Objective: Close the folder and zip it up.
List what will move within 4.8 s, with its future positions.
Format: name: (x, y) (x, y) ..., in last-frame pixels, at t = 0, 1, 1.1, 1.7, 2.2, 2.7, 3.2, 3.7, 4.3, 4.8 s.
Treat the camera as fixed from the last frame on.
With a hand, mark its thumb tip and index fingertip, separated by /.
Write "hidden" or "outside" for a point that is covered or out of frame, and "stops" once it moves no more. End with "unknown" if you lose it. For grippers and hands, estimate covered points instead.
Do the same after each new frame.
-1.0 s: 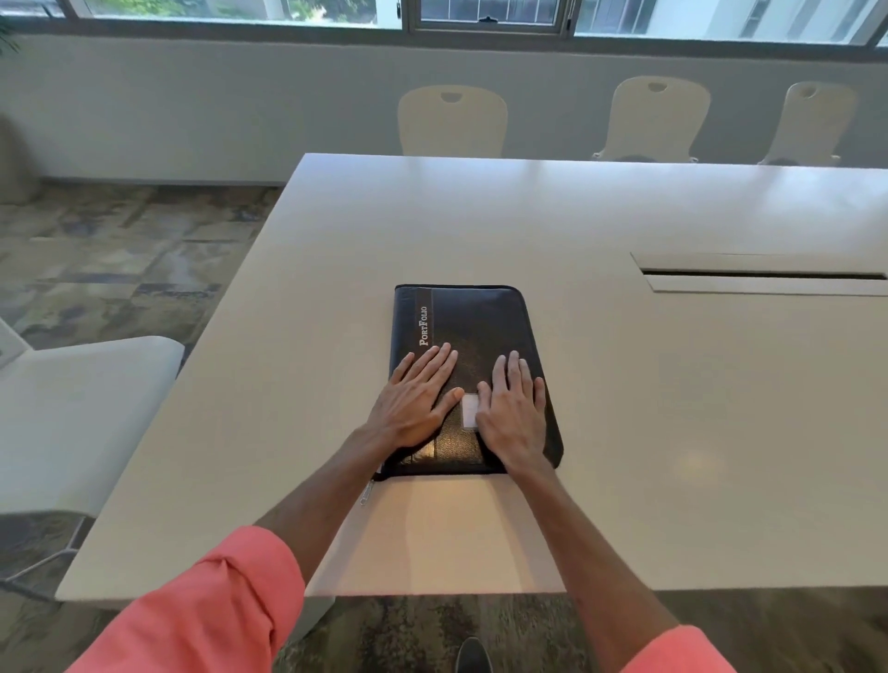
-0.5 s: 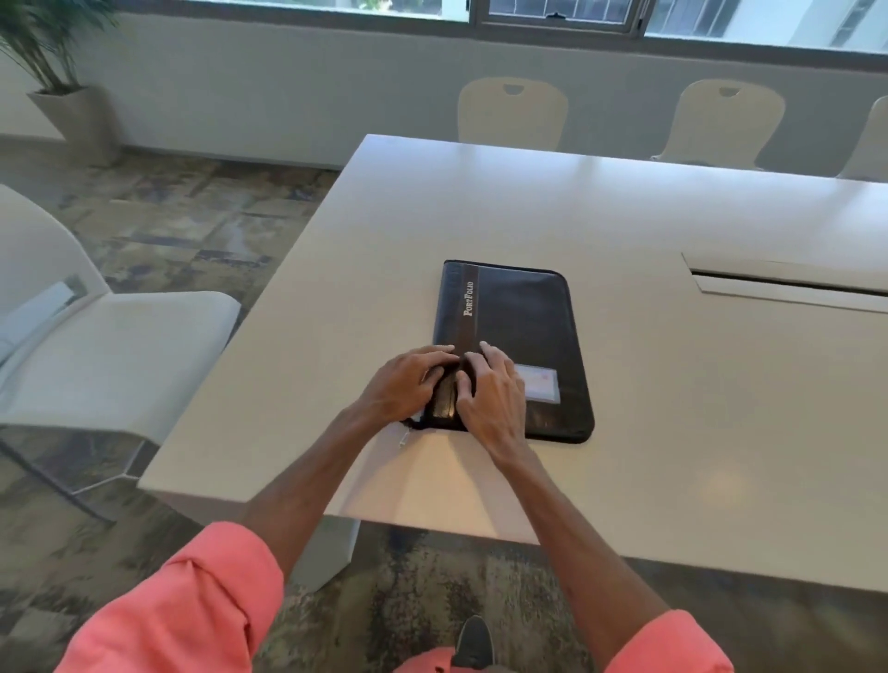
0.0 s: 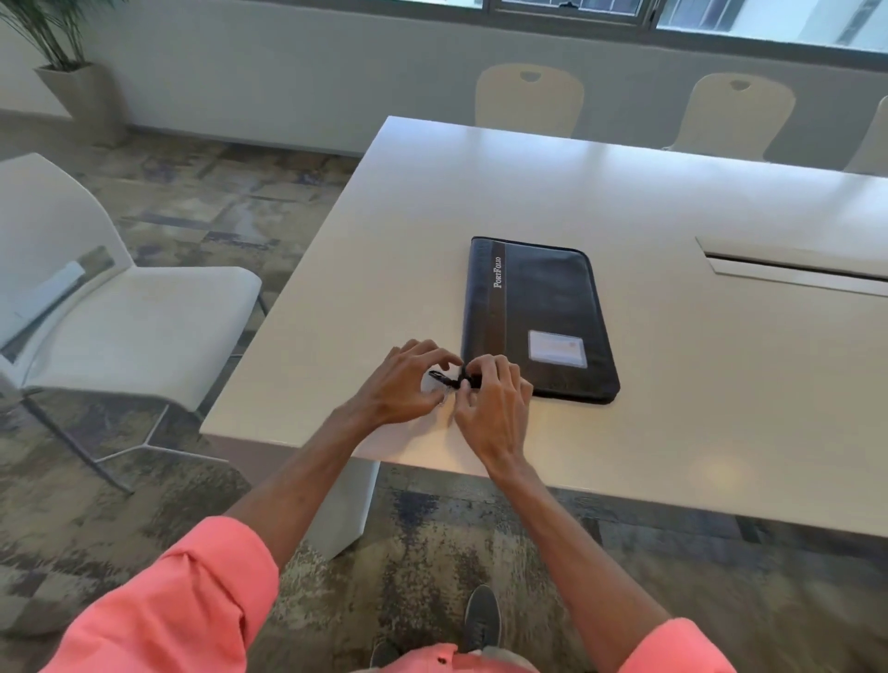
left hand: (439, 387)/(458, 365) (445, 385)/(470, 364) (444, 384)/(469, 363) (439, 381)/(466, 363) (493, 395)/(499, 370) (580, 399)/(595, 361) (577, 400)/(594, 365) (587, 325)/(590, 317) (541, 292)/(518, 266) (542, 293)/(519, 267)
right hand: (462, 385)/(469, 375) (475, 398)/(485, 399) (482, 396)/(492, 398) (564, 410)/(573, 409) (606, 407)/(616, 410) (610, 408)/(617, 412) (624, 374)/(633, 378) (615, 348)/(623, 352) (618, 343)/(630, 342) (607, 302)/(618, 303)

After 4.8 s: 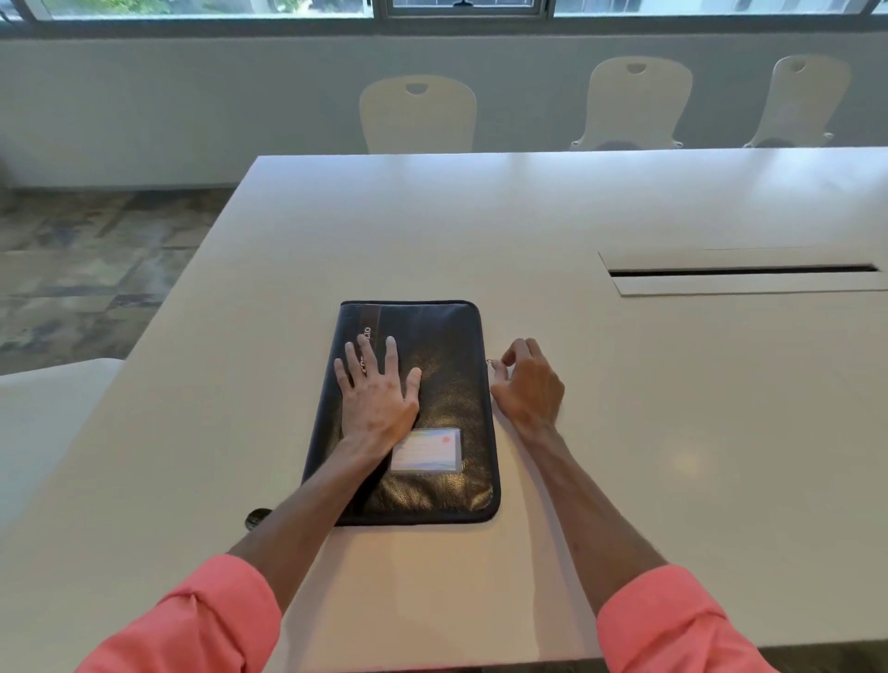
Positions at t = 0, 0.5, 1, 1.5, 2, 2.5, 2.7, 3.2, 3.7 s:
left hand: (414, 370)/(387, 337) (386, 340)/(362, 332) (385, 341)/(343, 313) (385, 342)/(344, 312) (383, 344)/(344, 309) (378, 347)/(344, 307) (378, 347)/(344, 307) (379, 347)/(344, 309) (378, 347)/(365, 318)
right hand: (495, 364)/(507, 364) (489, 324)/(500, 328) (479, 305)/(487, 308) (449, 294)/(456, 290) (393, 294)/(402, 291) (351, 292)/(359, 291) (343, 292)/(350, 291) (361, 294)/(354, 273) (416, 348)/(431, 319)

